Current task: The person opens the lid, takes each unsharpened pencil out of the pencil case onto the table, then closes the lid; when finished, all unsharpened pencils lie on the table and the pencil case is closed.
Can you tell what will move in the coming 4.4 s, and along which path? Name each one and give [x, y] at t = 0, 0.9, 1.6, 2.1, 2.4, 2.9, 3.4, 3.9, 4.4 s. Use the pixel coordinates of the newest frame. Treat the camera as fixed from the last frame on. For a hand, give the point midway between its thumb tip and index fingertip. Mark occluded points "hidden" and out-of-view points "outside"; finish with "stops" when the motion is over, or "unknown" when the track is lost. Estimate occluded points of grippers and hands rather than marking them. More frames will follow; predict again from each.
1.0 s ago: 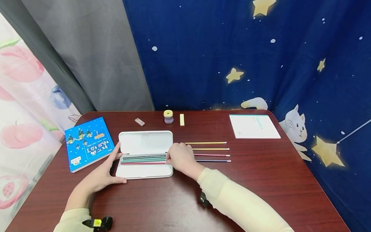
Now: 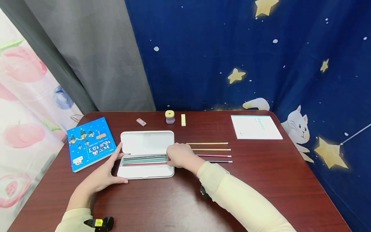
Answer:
teal green pencil: [146, 159] [146, 161] [146, 162] [146, 162] [147, 162] [150, 158] [176, 150] [199, 159] [207, 165]
right hand: [168, 163] [164, 161] [164, 163] [166, 163] [164, 164] [167, 159] [193, 152] [215, 161] [224, 168]

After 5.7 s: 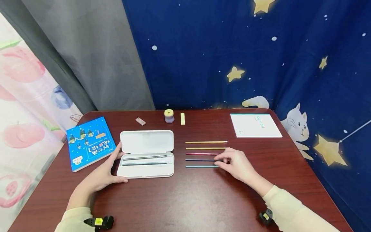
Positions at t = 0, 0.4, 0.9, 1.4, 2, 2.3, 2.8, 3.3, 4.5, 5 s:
red pencil: hidden hidden hidden [145, 164] [144, 164] [145, 164] [149, 162] [166, 157] [215, 175] [213, 174]
right hand: [211, 163] [175, 164] [164, 167] [165, 167] [166, 168] [164, 168] [163, 161] [184, 155] [227, 174] [226, 174]

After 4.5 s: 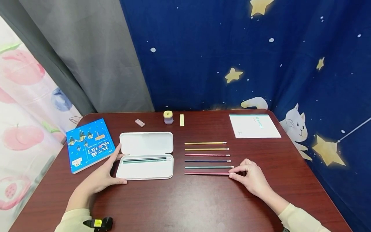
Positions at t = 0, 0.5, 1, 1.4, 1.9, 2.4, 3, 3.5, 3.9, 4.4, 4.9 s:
right hand: [226, 175] [225, 175] [226, 175] [226, 168] [195, 153] [165, 163] [163, 168] [163, 170] [163, 170] [162, 170] [163, 165]

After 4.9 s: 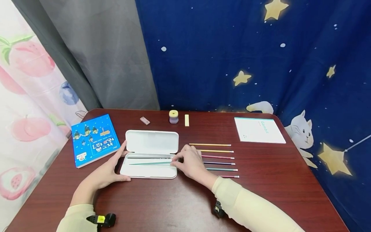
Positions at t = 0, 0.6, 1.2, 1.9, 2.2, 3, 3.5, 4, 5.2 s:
teal green pencil: [152, 163] [179, 152] [207, 169] [213, 183] stops
right hand: [167, 164] [197, 155] [226, 172] [229, 184] [229, 185] [205, 165] [168, 165] [167, 168] [165, 166]

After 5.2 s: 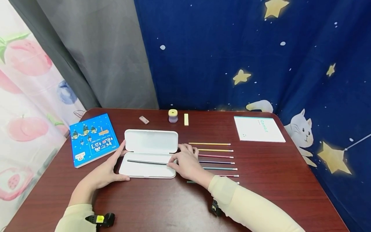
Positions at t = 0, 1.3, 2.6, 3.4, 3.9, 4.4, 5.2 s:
white pencil case with hinged lid: [150, 153] [150, 153] [150, 153] [150, 153] [150, 153] [149, 157] [147, 164]
black pencil: [151, 163] [203, 138] [210, 139] stops
right hand: [164, 166] [217, 141] [223, 140] [201, 131] [174, 141] [173, 149] [170, 177]

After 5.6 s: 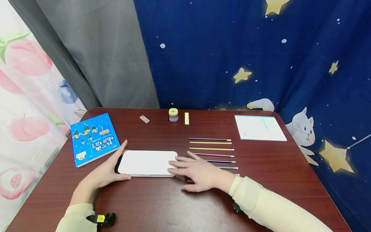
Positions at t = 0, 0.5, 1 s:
left hand: [125, 158] [129, 161] [130, 164]

